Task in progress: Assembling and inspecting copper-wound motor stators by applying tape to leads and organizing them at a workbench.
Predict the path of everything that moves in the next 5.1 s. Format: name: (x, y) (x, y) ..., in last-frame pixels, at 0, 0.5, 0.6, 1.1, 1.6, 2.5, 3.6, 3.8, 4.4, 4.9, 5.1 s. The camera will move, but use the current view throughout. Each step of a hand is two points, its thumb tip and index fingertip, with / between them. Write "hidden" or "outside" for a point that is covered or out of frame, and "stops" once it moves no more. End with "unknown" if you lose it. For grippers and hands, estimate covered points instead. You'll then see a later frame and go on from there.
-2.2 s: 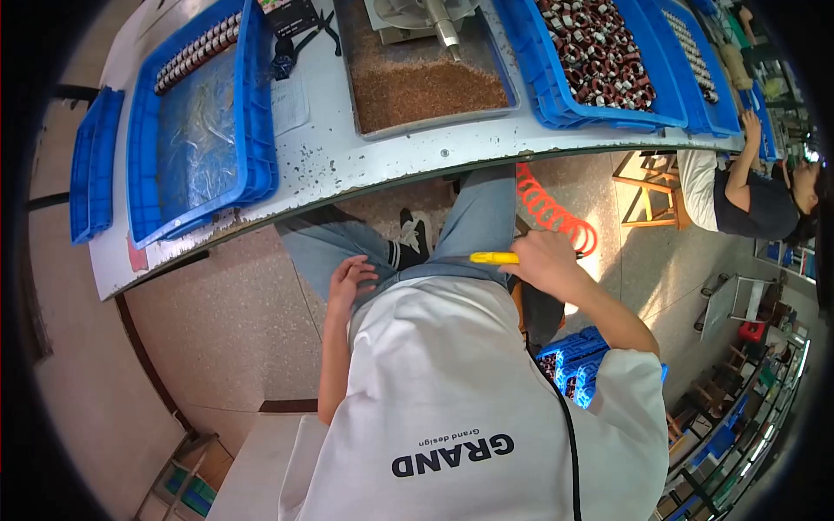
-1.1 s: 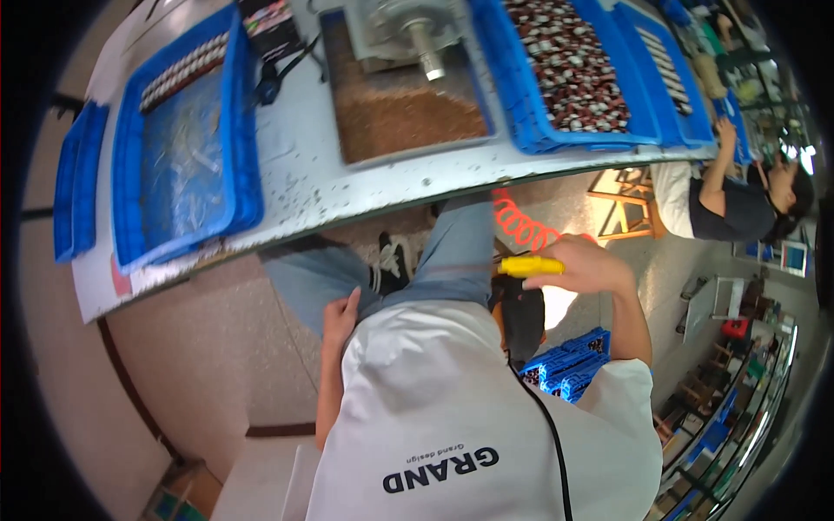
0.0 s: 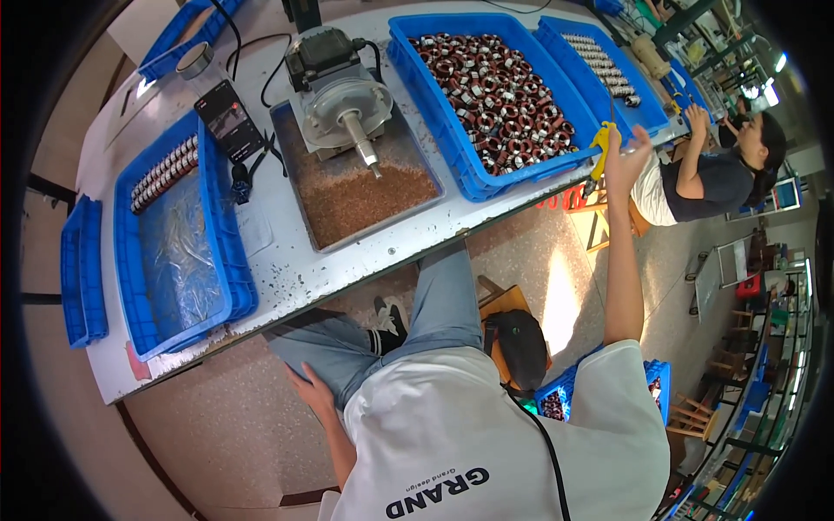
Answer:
copper-wound ring stator: hidden (552, 125) (555, 125) (548, 121) (452, 227) (417, 233) (396, 209) (397, 206) (397, 199) stops
left hand: (309, 364)/(294, 359) (306, 378)/(299, 374) (309, 379)/(303, 376) (309, 382)/(306, 381) (416, 301)/(404, 270) (415, 250)/(401, 223) (403, 235)/(381, 207) (404, 234)/(382, 206) (395, 224)/(381, 201) (390, 218)/(377, 195) (396, 225)/(383, 199)
right hand: (607, 126)/(613, 124) (541, 131)/(552, 120) (543, 131)/(555, 123) (542, 126)/(551, 114) (459, 239)/(447, 209) (419, 239)/(400, 243) (400, 211)/(385, 230) (399, 209)/(385, 229) (398, 201)/(383, 221) stops

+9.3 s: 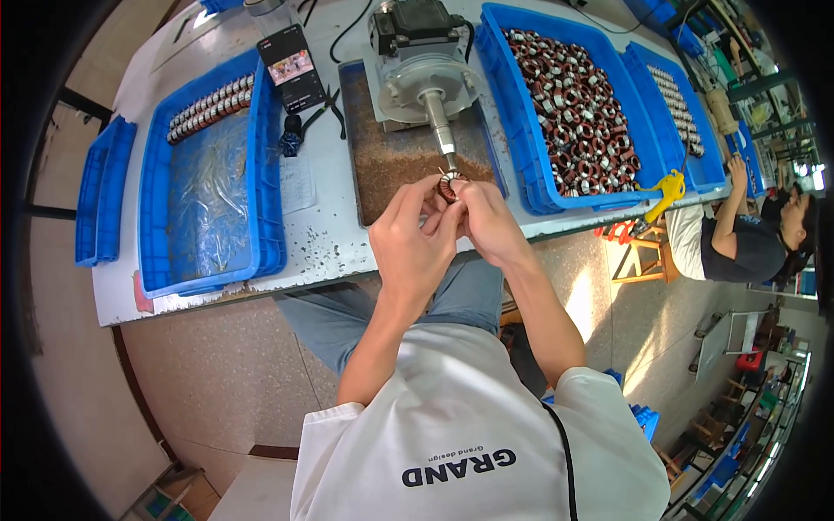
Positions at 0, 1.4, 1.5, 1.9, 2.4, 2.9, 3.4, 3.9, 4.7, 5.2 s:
copper-wound ring stator: (452, 188) (461, 212) (460, 216) (472, 241) (465, 246) (460, 237) (466, 241) (466, 237) (465, 202) (465, 197)
left hand: (452, 211)/(442, 189) (454, 229)/(445, 199) (458, 238)/(449, 206) (469, 260)/(461, 222) (469, 264)/(457, 223) (454, 248)/(447, 225) (460, 250)/(453, 233) (454, 249)/(445, 240) (457, 225)/(448, 198) (458, 221)/(449, 193)
right hand: (458, 192)/(443, 211) (460, 209)/(442, 225) (462, 218)/(444, 229) (465, 251)/(446, 239) (466, 254)/(444, 234) (467, 245)/(465, 225) (464, 249)/(452, 240) (465, 242)/(449, 238) (468, 202)/(448, 217) (469, 198)/(447, 208)

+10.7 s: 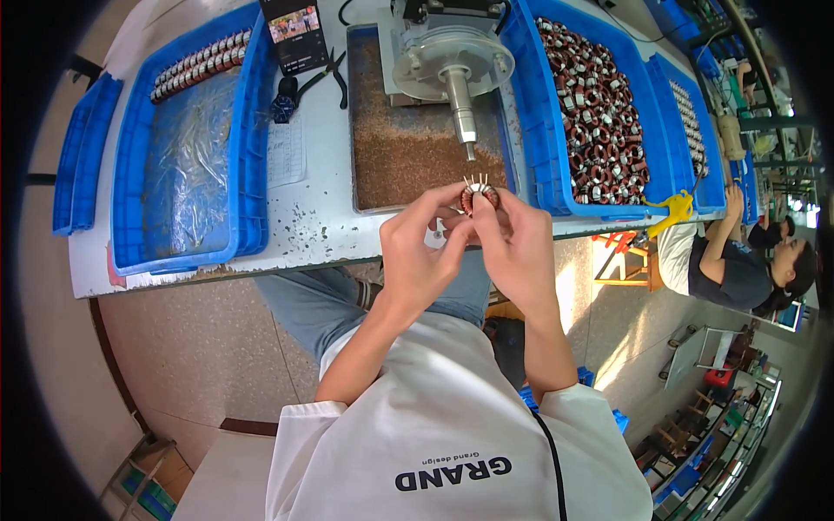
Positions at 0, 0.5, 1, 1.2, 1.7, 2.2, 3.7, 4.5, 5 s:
copper-wound ring stator: (478, 199) (495, 246) (482, 247) (464, 246) (468, 241) (466, 216) (474, 177) (477, 180) (476, 205)
left hand: (463, 221)/(461, 187) (489, 271)/(492, 221) (479, 276)/(477, 239) (466, 273)/(464, 240) (471, 262)/(455, 237) (464, 243)/(455, 213) (456, 197)/(459, 178) (458, 196)/(459, 179) (458, 225)/(457, 200)
right hand: (471, 208)/(467, 209) (495, 252)/(465, 250) (487, 261)/(461, 265) (509, 260)/(494, 247) (482, 251)/(474, 228) (479, 215)/(456, 214) (487, 179)/(462, 179) (489, 175)/(463, 179) (483, 208)/(460, 194)

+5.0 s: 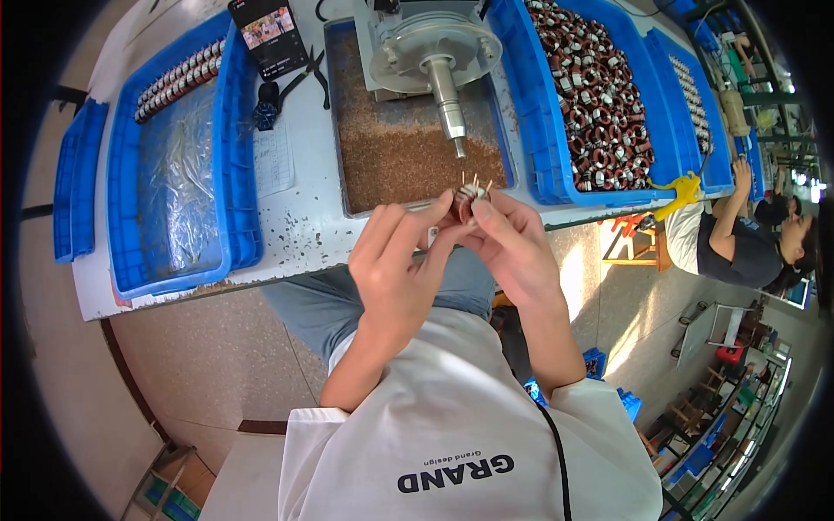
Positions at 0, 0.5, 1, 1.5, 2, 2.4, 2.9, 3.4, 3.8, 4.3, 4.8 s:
copper-wound ring stator: (472, 203) (473, 255) (478, 280) (475, 286) (461, 261) (470, 233) (460, 201) (456, 183) (458, 173) stops
left hand: (454, 224)/(450, 199) (470, 282)/(460, 234) (478, 308)/(474, 250) (476, 316)/(474, 255) (475, 300)/(467, 232) (452, 260)/(450, 220) (449, 227)/(445, 193) (443, 207)/(440, 176) (450, 202)/(443, 169) (455, 198)/(444, 166) (446, 196)/(442, 167)
right hand: (479, 205)/(454, 192) (474, 273)/(474, 233) (477, 303)/(481, 274) (478, 301)/(476, 282) (472, 270)/(446, 240) (470, 237)/(443, 228) (459, 206)/(434, 207) (458, 182)/(432, 193) (460, 176)/(434, 187) stops

